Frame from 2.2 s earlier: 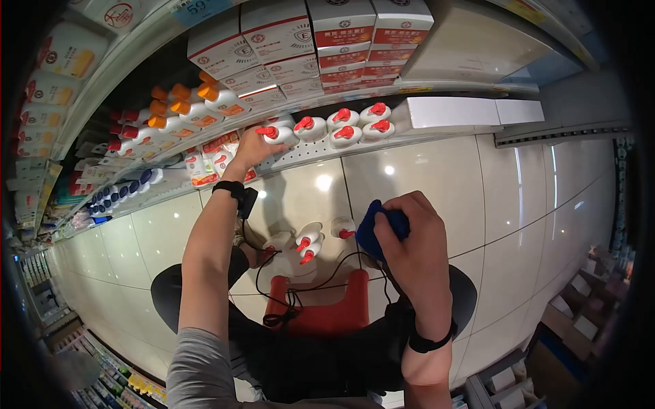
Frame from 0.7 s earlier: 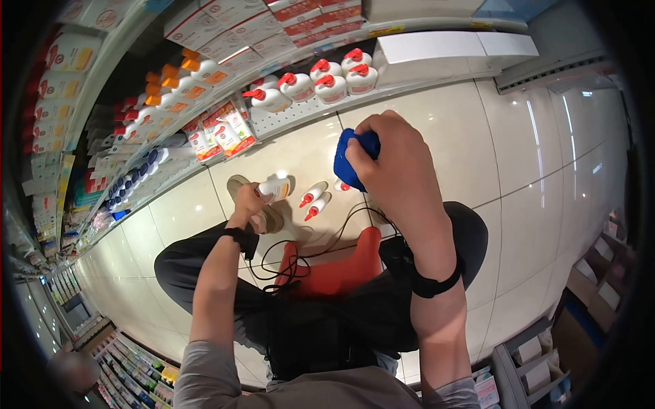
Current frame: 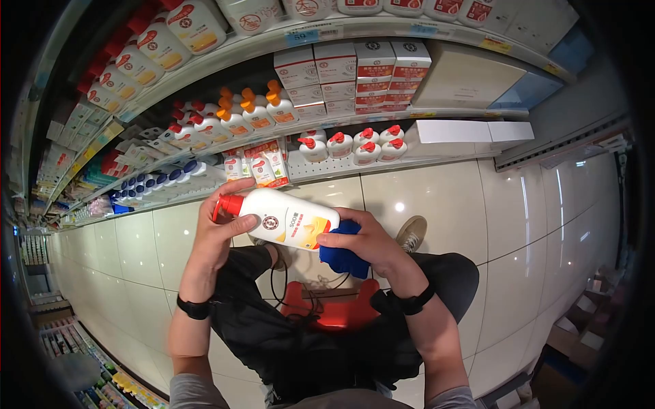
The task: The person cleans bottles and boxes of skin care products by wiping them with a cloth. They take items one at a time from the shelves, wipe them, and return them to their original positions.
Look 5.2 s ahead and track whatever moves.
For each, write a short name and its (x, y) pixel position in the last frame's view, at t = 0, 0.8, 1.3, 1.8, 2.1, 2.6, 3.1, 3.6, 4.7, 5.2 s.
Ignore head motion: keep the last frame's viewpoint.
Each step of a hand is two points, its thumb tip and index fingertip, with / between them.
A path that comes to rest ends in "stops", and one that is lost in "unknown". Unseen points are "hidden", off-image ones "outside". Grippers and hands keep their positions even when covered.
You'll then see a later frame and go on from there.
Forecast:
blue cloth: (344, 252) (317, 197) (316, 194) (332, 197) (302, 208) (279, 223) (287, 220) (311, 226) (322, 223) (329, 217)
white pump bottle with yellow label: (287, 219) (276, 212) (277, 204) (287, 206) (278, 209) (258, 210) (263, 210) (255, 206) (287, 159) (289, 146)
left hand: (266, 226)/(259, 189) (278, 200)/(327, 193) (277, 211)/(319, 197) (301, 217)/(307, 193) (254, 188)/(307, 188) (243, 197)/(299, 191) (242, 192)/(295, 186) (222, 181)/(262, 180) (286, 160)/(276, 154) (292, 151)/(285, 142)
right hand: (318, 239)/(317, 227) (311, 208)/(315, 186) (310, 203)/(313, 181) (324, 192)/(326, 178) (295, 217)/(299, 198) (279, 244)/(274, 227) (285, 236)/(281, 217) (301, 229)/(306, 211) (318, 225)/(323, 212) (326, 221)/(332, 208)

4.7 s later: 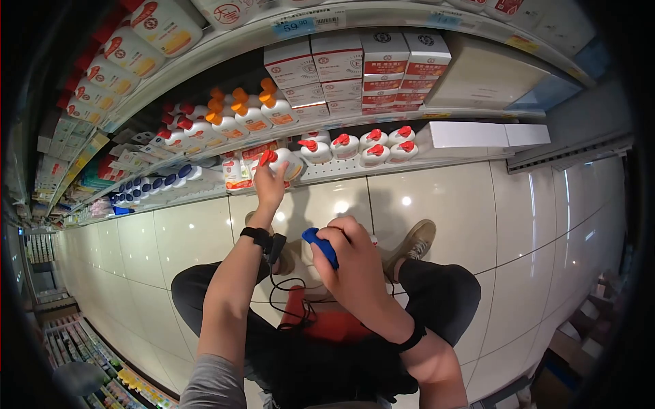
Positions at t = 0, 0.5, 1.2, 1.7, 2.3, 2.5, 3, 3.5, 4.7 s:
blue cloth: (321, 247) (330, 240) (327, 244) (408, 215) (414, 218) (415, 216) (366, 240) (322, 224) (287, 246)
white pump bottle with yellow label: (286, 165) (288, 152) stops
white pump bottle with yellow label: hidden hidden hidden (333, 247) (331, 235) (328, 230) (284, 231) (312, 245) (242, 195)
left hand: (286, 164)/(275, 157) (293, 153)/(285, 143) (287, 159)/(283, 145) (319, 247)/(316, 231) (335, 240)/(329, 228) (330, 234)/(325, 225) (246, 212)/(286, 198) (284, 216)/(324, 204) (241, 197)/(262, 185)
right hand: (317, 250)/(323, 235) (326, 245)/(333, 230) (325, 249)/(329, 234) (404, 205)/(411, 196) (410, 210)/(417, 201) (409, 209)/(417, 198) (373, 211)/(365, 212) (316, 234)/(324, 215) (281, 266)/(299, 251)

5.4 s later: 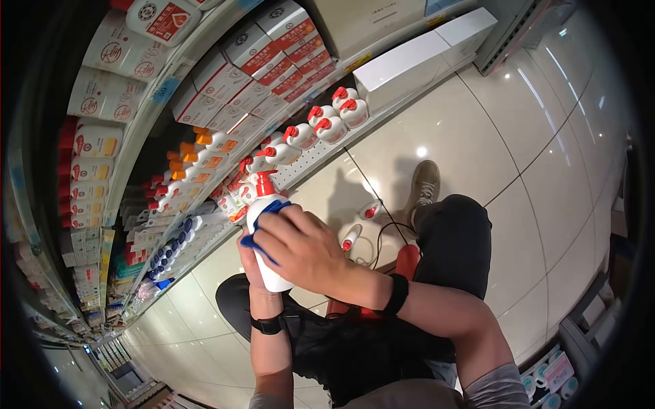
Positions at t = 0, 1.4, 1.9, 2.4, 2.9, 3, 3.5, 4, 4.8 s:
blue cloth: (266, 225) (259, 259) (286, 232) (311, 188) (310, 182) (310, 183) (316, 180) (325, 179) (303, 200)
white pump bottle with yellow label: (269, 237) (227, 249) (246, 234) (265, 188) (266, 176) stops
white pump bottle with yellow label: (352, 236) (352, 236) (352, 236) (352, 236) (352, 236) (352, 236) (352, 236) (348, 237) (239, 245)
left hand: (240, 232)/(272, 202) (193, 250)/(221, 205) (231, 222)/(227, 216) (274, 185)/(259, 182) (275, 176)/(259, 171) (274, 178)/(258, 172) (280, 216)/(268, 204) (354, 248)/(342, 224) (210, 247)/(236, 217)
right hand: (264, 242)/(263, 227) (258, 267)/(254, 255) (277, 225)/(279, 215) (297, 172)/(304, 160) (299, 172)/(304, 159) (299, 175)/(304, 162) (304, 170)/(309, 158) (311, 168)/(315, 154) (288, 179)/(289, 173)

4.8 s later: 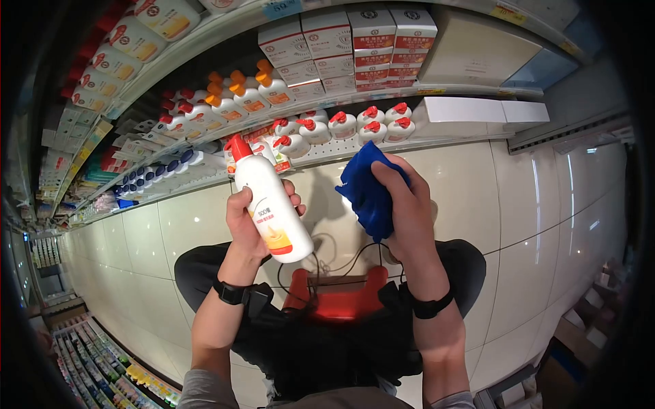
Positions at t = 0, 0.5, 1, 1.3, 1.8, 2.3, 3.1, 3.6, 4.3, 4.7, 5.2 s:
blue cloth: (369, 191) (316, 183) (294, 181) (296, 183) (296, 209) (287, 195) (304, 201) (308, 203) (310, 185) (316, 182) (349, 174)
white pump bottle with yellow label: (269, 204) (288, 202) (278, 203) (278, 198) (264, 192) (285, 215) (239, 188) (239, 185) (295, 212) (304, 206) (275, 201)
left hand: (233, 192)/(277, 174) (274, 180)/(316, 175) (255, 180)/(308, 167) (252, 189)/(301, 165) (232, 169)/(285, 162) (262, 179)/(318, 171) (229, 183)/(256, 136) (212, 166)/(258, 138) (281, 192)/(313, 184) (263, 178)/(317, 175) (254, 181)/(291, 158)
right hand: (370, 166)/(365, 160) (308, 191)/(311, 172) (292, 199)/(290, 180) (295, 196)/(293, 173) (287, 210)/(294, 191) (283, 202)/(286, 182) (297, 203)/(302, 187) (298, 203)/(304, 189) (309, 194)/(304, 176) (309, 193)/(303, 175) (342, 173)/(347, 162)

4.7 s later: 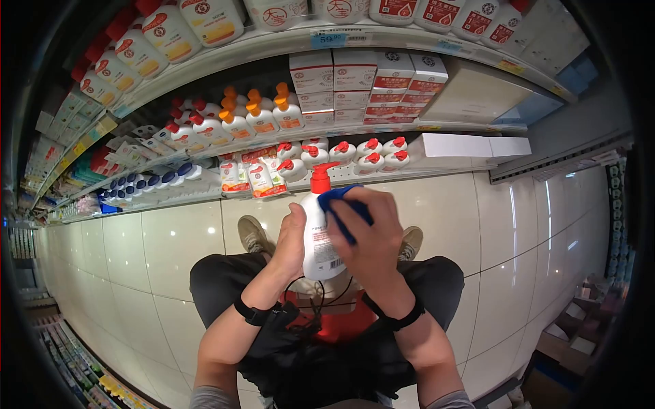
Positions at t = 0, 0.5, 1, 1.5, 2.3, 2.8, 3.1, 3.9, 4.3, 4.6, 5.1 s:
blue cloth: (344, 210) (367, 203) (397, 198) (428, 199) (429, 208) (430, 207) (441, 206) (433, 210) (354, 215) (326, 212) (340, 216)
white pump bottle with yellow label: (322, 230) (302, 225) (322, 200) (314, 173) stops
white pump bottle with red label: hidden hidden (364, 245) (364, 245) (364, 245) (364, 245) (364, 245) (351, 223) (327, 221) (322, 211) (300, 220)
left hand: (283, 202)/(329, 202) (284, 205)/(314, 185) (339, 191)/(318, 184) (328, 160)/(306, 166) (319, 178)/(311, 166) (315, 179)/(308, 165) (341, 249)/(346, 229) (344, 212)/(352, 204) (339, 234)/(342, 196) (346, 240)/(343, 200) (298, 209)/(298, 187)
right hand: (335, 219)/(335, 203) (361, 202)/(366, 192) (393, 189)/(397, 180) (424, 194)/(430, 183) (421, 206)/(430, 193) (423, 201)/(428, 191) (437, 197)/(441, 188) (432, 194)/(433, 186) (349, 227)/(356, 203) (323, 230)/(320, 216) (331, 215)/(335, 200)

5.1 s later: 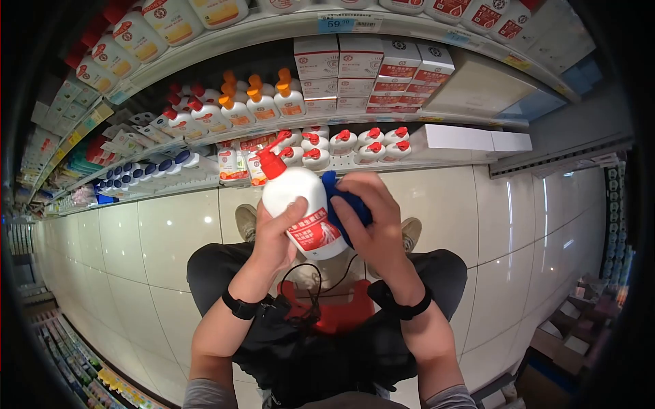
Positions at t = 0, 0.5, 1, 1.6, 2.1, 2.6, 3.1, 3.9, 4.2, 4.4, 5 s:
blue cloth: (345, 204) (355, 214) (374, 219) (340, 202) (317, 222) (325, 232) (365, 197) (345, 200) (344, 202) (317, 226) (338, 227)
white pump bottle with red label: (303, 209) (293, 201) (306, 207) (314, 202) (283, 192) (322, 191) (363, 229) (355, 213) (337, 198) (310, 184) (325, 199)
left hand: (301, 197)/(301, 174) (263, 159)/(293, 166) (279, 167)/(311, 176) (294, 167)/(305, 167) (247, 164)/(268, 161) (271, 178)/(332, 171) (344, 260)/(358, 214) (327, 246)/(342, 195) (296, 217)/(320, 163) (282, 209)/(299, 156) (288, 219)/(326, 171)
right hand: (335, 204)/(340, 188) (361, 200)/(361, 187) (371, 194)/(371, 182) (332, 221)/(333, 190) (320, 253)/(307, 232) (320, 256)/(312, 231) (359, 214)/(358, 188) (345, 221)/(338, 201) (341, 213)/(346, 190) (317, 252)/(302, 234) (334, 250)/(325, 227)

